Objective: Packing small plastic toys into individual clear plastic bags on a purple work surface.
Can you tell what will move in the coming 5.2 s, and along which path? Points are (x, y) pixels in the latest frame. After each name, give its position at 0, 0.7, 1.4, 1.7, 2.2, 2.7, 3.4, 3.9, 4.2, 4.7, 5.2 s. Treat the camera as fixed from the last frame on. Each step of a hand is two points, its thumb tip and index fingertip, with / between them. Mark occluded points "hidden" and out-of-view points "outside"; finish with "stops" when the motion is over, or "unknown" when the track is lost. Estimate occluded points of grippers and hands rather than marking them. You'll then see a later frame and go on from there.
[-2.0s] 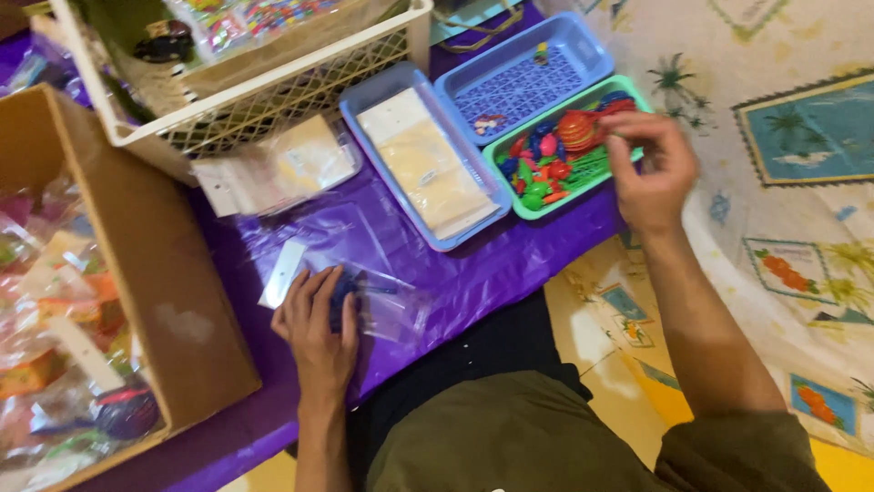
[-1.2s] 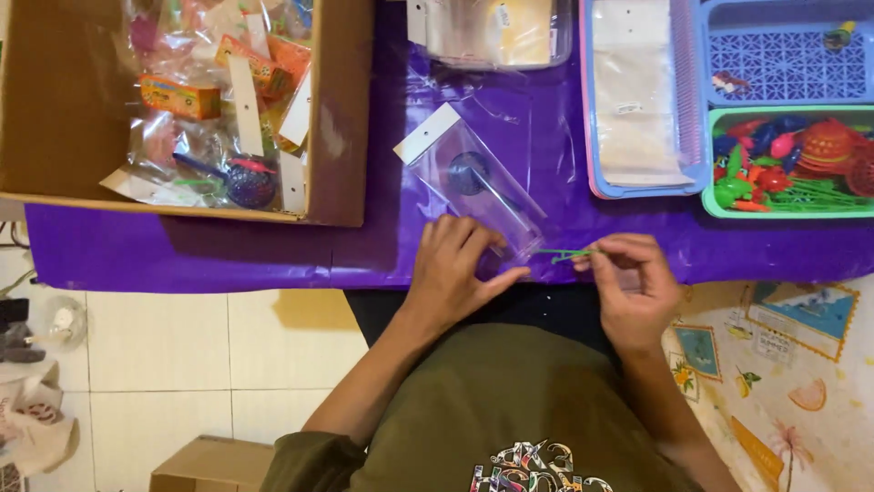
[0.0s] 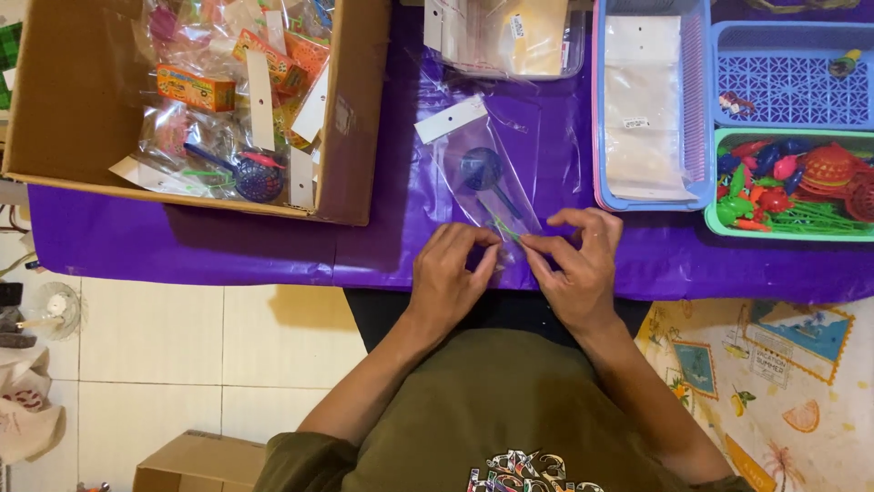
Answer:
clear plastic bag with white header and blue toy scoop: (478, 180) (466, 205) (488, 211) (494, 247) (515, 212) (499, 213) (522, 215) (480, 202) stops
thin green plastic toy stick: (505, 231) (474, 223) (480, 224) (496, 257) (494, 212) (486, 213) (479, 213) (473, 214) stops
small red plastic toy animal: hidden hidden hidden hidden hidden hidden hidden (718, 229) (651, 257) (622, 271) (619, 279)
left hand: (495, 244)/(497, 242) (513, 258)/(511, 254) (482, 233)/(480, 200) (479, 244)/(480, 209) (489, 231)/(492, 202) (459, 224)/(475, 201) (489, 208)/(516, 229) (611, 242)/(627, 197) (641, 273)/(650, 241) (620, 268)/(618, 260) (617, 279)/(608, 270)
right hand: (527, 234)/(528, 239) (513, 239)/(533, 224) (547, 233)/(545, 196) (513, 247)/(513, 233) (533, 223)/(533, 209) (760, 217)/(758, 206) (763, 210)/(800, 203) (703, 228)/(728, 226) (639, 256)/(655, 250) (618, 268)/(634, 264) (612, 286)/(628, 268)

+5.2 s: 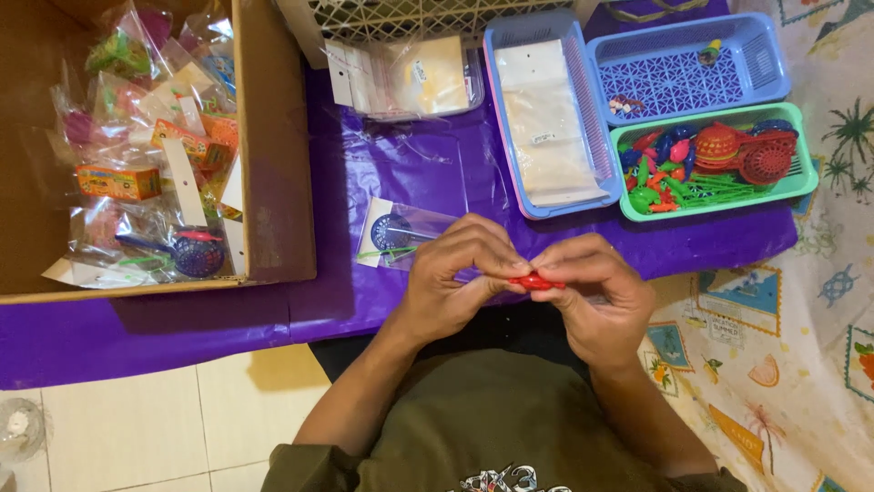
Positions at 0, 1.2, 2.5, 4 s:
left hand: (531, 283)/(522, 277) (522, 274)/(519, 267) (530, 289)/(540, 252) (506, 258)/(513, 251)
right hand: (532, 290)/(544, 271) (525, 274)/(546, 258) (547, 281)/(558, 260) (542, 281)/(544, 270)

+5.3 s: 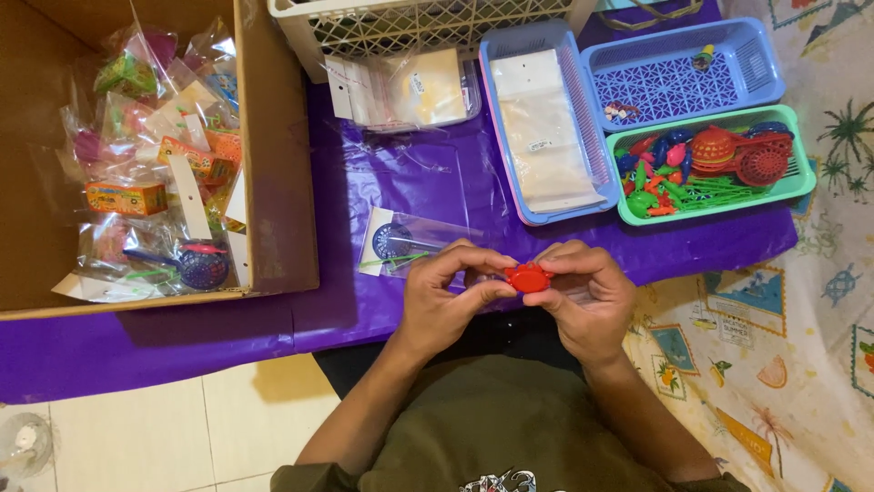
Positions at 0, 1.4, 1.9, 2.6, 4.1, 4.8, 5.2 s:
small red plastic toy animal: (529, 279) (499, 250) (475, 244) hidden hidden (457, 244) (457, 244)
small dark blue plastic toy animal: hidden (645, 166) (539, 238) (488, 250) (485, 266) (491, 275) (489, 279)
left hand: (517, 288)/(510, 261) (498, 261)/(490, 236) (489, 246)/(493, 232) (452, 259)/(458, 253) (479, 276)/(479, 251) (488, 280)/(484, 263) (490, 282)/(489, 271)
right hand: (526, 296)/(546, 266) (638, 177)/(638, 151) (529, 250)/(531, 228) (489, 256)/(481, 242) (488, 273)/(498, 262) (490, 279)/(497, 266) (495, 279)/(498, 273)

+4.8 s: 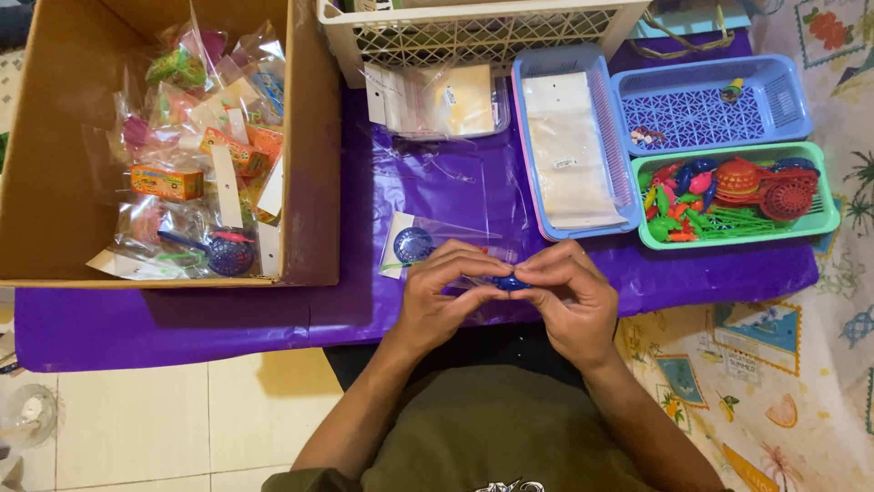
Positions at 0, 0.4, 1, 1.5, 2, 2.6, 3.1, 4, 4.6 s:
clear plastic bag with white header and blue toy scoop: (432, 242) (432, 242) (432, 242) (432, 242) (432, 242) (432, 242) (436, 243) (457, 245) (471, 266)
small red plastic toy animal: (483, 250) (483, 250) (483, 250) (476, 259) (476, 247) (476, 232) (467, 212) stops
small dark blue plastic toy animal: (511, 283) (510, 287) (510, 283) (550, 258) (555, 258) (521, 273) (509, 270) (504, 271) (498, 275)
left hand: (508, 288)/(505, 270) (510, 290)/(510, 278) (511, 293)/(503, 278) (479, 274)/(481, 249) (496, 273)/(499, 255) (484, 241)/(481, 228) (494, 274)/(478, 258) (495, 276)/(489, 272) (489, 273)/(486, 245)
right hand: (510, 287)/(517, 275) (514, 287)/(518, 282) (516, 286)/(520, 271) (550, 263)/(556, 247) (555, 265)/(558, 248) (518, 279)/(517, 264) (516, 278)/(513, 268) (508, 273)/(505, 275) (527, 255)/(502, 247)

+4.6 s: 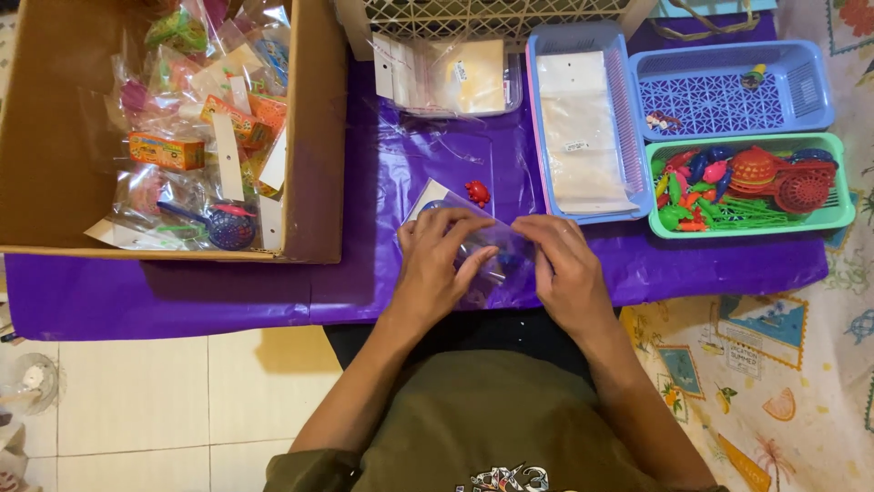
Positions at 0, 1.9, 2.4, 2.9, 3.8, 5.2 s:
clear plastic bag with white header and blue toy scoop: (478, 246) (453, 231) (453, 231) (452, 228) (456, 226) (443, 254)
small dark blue plastic toy animal: (505, 257) (505, 271) (505, 271) (507, 271) (491, 261) (433, 241)
right hand: (536, 238)/(511, 228) (480, 280)/(487, 221) (483, 281)/(485, 225) (527, 270)/(523, 252) (499, 283)/(489, 236) (469, 217)/(463, 198)

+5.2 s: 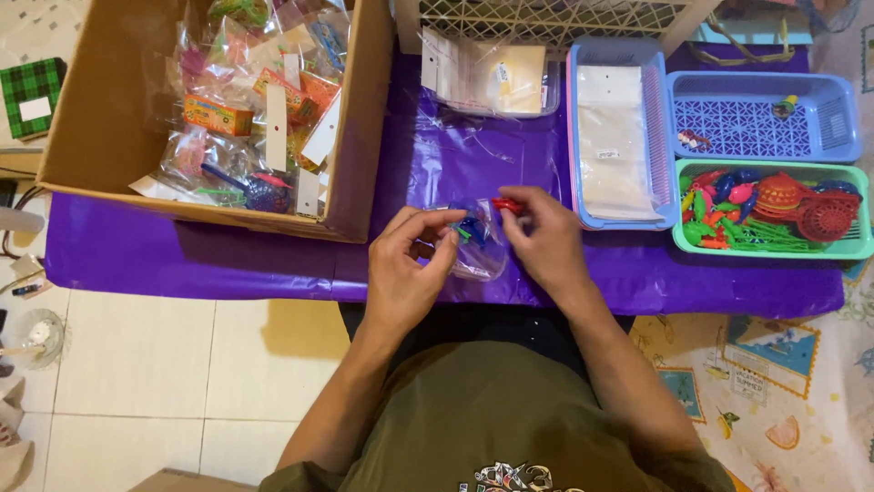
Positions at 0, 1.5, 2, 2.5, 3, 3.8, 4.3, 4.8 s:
clear plastic bag with white header and blue toy scoop: (475, 243) (506, 282) (494, 233) (496, 227) (484, 240) (464, 195) (484, 235) (475, 267)
thin green plastic toy stick: (463, 234) (489, 281) (472, 249) (471, 252) (469, 256) hidden hidden (493, 274)
small red plastic toy animal: (507, 205) (522, 303) (508, 264) (504, 272) (503, 294) (478, 287) (462, 282) (452, 314)
small dark blue plastic toy animal: (472, 227) (500, 299) (491, 279) (484, 262) (481, 272) (483, 275) (484, 277) (472, 306)
left hand: (453, 234)/(460, 211) (497, 320)/(504, 216) (506, 280)/(493, 215) (476, 225)/(478, 197) (456, 215)/(467, 209) (448, 214)/(442, 201) (463, 232)/(443, 203) (455, 216)/(456, 208)
right hand: (502, 212)/(499, 192) (519, 264)/(525, 252) (515, 244)/(531, 204) (510, 237)/(508, 239) (523, 240)/(521, 250) (500, 259)/(518, 244) (496, 235)/(501, 226) (493, 251)/(492, 246)

